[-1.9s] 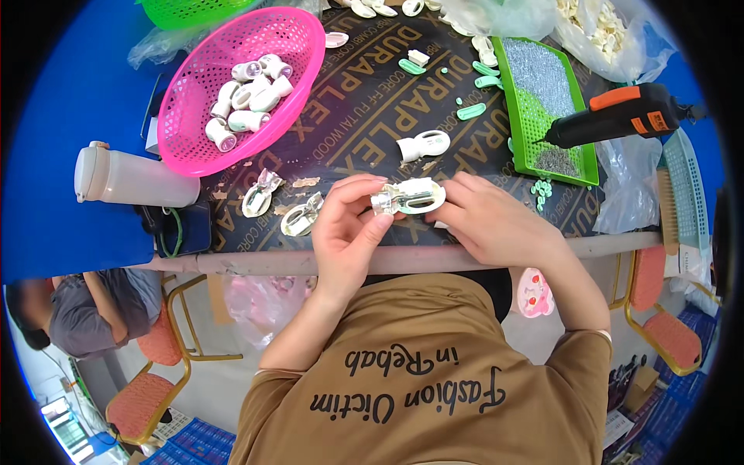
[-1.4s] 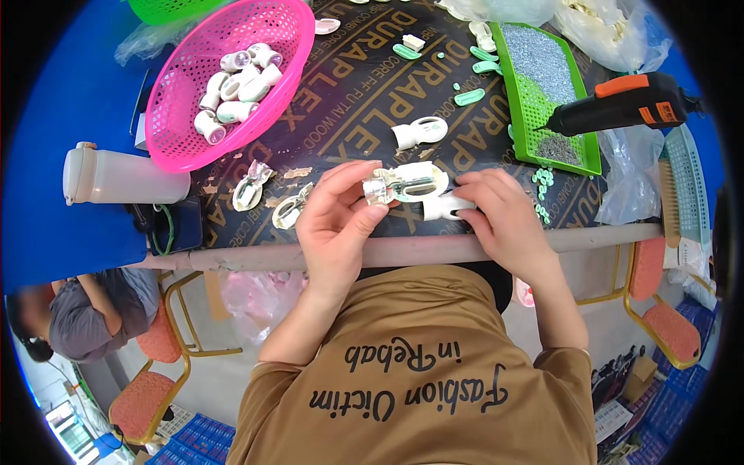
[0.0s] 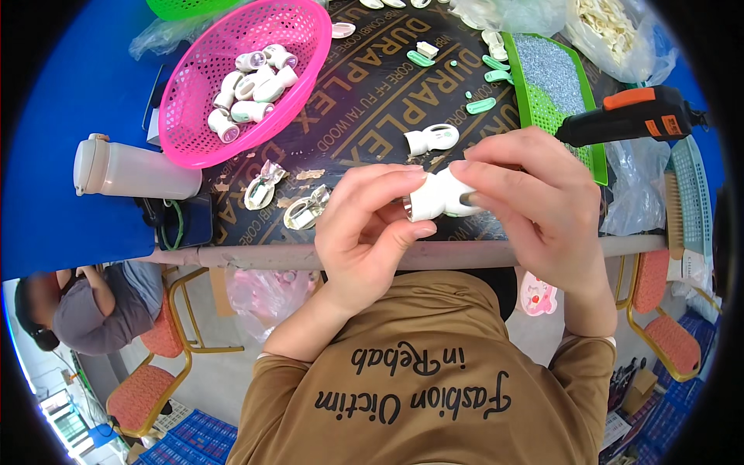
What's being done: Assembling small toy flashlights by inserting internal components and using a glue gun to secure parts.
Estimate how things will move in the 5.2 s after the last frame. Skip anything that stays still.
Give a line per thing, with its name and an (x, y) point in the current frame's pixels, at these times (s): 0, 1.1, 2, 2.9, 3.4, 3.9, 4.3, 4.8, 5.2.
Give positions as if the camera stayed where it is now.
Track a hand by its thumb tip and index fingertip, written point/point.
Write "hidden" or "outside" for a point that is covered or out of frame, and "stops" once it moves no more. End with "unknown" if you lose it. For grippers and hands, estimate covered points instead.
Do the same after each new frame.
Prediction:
white flashlight body with internal components: (439, 202) (408, 228) (394, 213) stops
white flashlight cover shell: (444, 193) (405, 223) (393, 209) stops
clear plastic bag of key rings: (634, 186) (634, 186) (634, 186) (634, 186) (660, 188) (658, 194) (669, 227) (674, 209) (662, 200)
left hand: (427, 223)/(414, 174) (427, 231)/(433, 203) (408, 209)/(420, 187) (401, 201)/(416, 184) (401, 200)/(416, 183) (402, 199)/(416, 182) (403, 199)/(417, 182) (405, 200)/(418, 181) (408, 202)/(420, 183)
right hand: (485, 199)/(468, 167) (564, 197)/(566, 186) (516, 268)/(515, 264) (630, 186)/(628, 163) (654, 163)/(660, 176) (644, 202)/(646, 197) (659, 201)/(662, 201) (674, 197)/(676, 172) (646, 187)/(645, 178)

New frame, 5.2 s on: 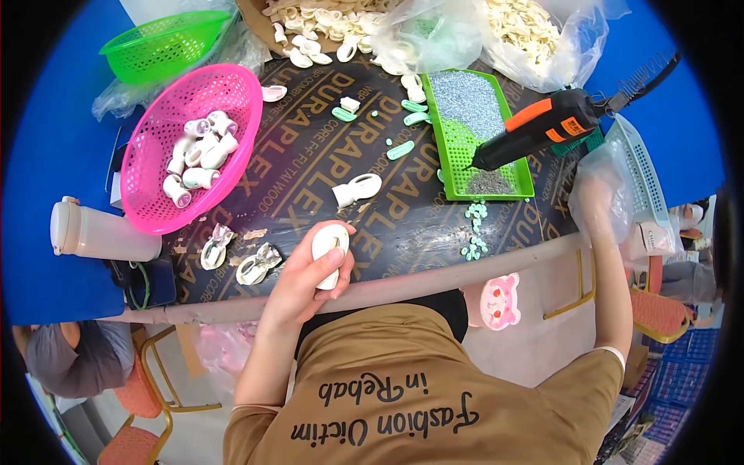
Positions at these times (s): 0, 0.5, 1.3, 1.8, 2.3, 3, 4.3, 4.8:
white flashlight body with internal components: (331, 256) (333, 256) (331, 255) (332, 252) (332, 251) (328, 245) (331, 229) (336, 233)
white flashlight cover shell: (329, 253) (331, 254) (329, 253) (330, 250) (330, 249) (327, 243) (327, 227) (333, 231)
clear plastic bag of key rings: (603, 192) (603, 191) (594, 181) (580, 185) stops
bunch of metal key rings: hidden hidden hidden (440, 229) (382, 195) stops
metal key ring with chain: hidden hidden hidden hidden hidden (408, 189) (400, 223) (380, 247)
left hand: (340, 249)/(351, 230) (341, 251)/(351, 230) (341, 248)/(352, 229) (339, 245)/(353, 227) (333, 239)/(353, 227) (352, 260)/(349, 221) (373, 243)/(351, 189) (371, 247)/(349, 184)
right hand: (585, 185)/(583, 177) (586, 178)/(587, 171) (586, 188)/(585, 187) (452, 219)/(449, 213) (452, 219)/(443, 203) (419, 189)/(407, 173) (421, 210)/(412, 172) (385, 253)/(385, 240)

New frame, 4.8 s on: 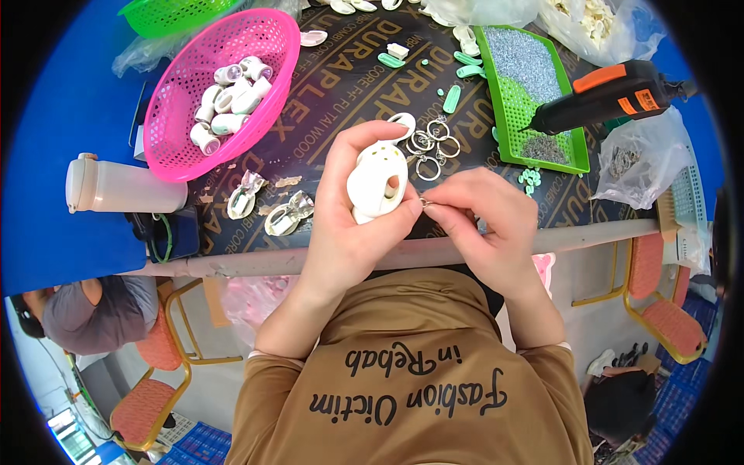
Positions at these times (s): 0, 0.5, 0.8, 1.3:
white flashlight body with internal components: (379, 184) (384, 209) (395, 231) (395, 232)
white flashlight cover shell: (375, 181) (380, 207) (392, 229) (392, 228)
metal key ring with chain: (428, 203) (443, 193) (426, 201) (424, 205)
left hand: (418, 203)/(397, 129) (357, 186)/(412, 160) (366, 213)/(423, 188) (380, 224)/(421, 189)
right hand: (432, 211)/(434, 196) (455, 204)/(457, 192) (451, 207)/(451, 199) (451, 248)/(448, 201)

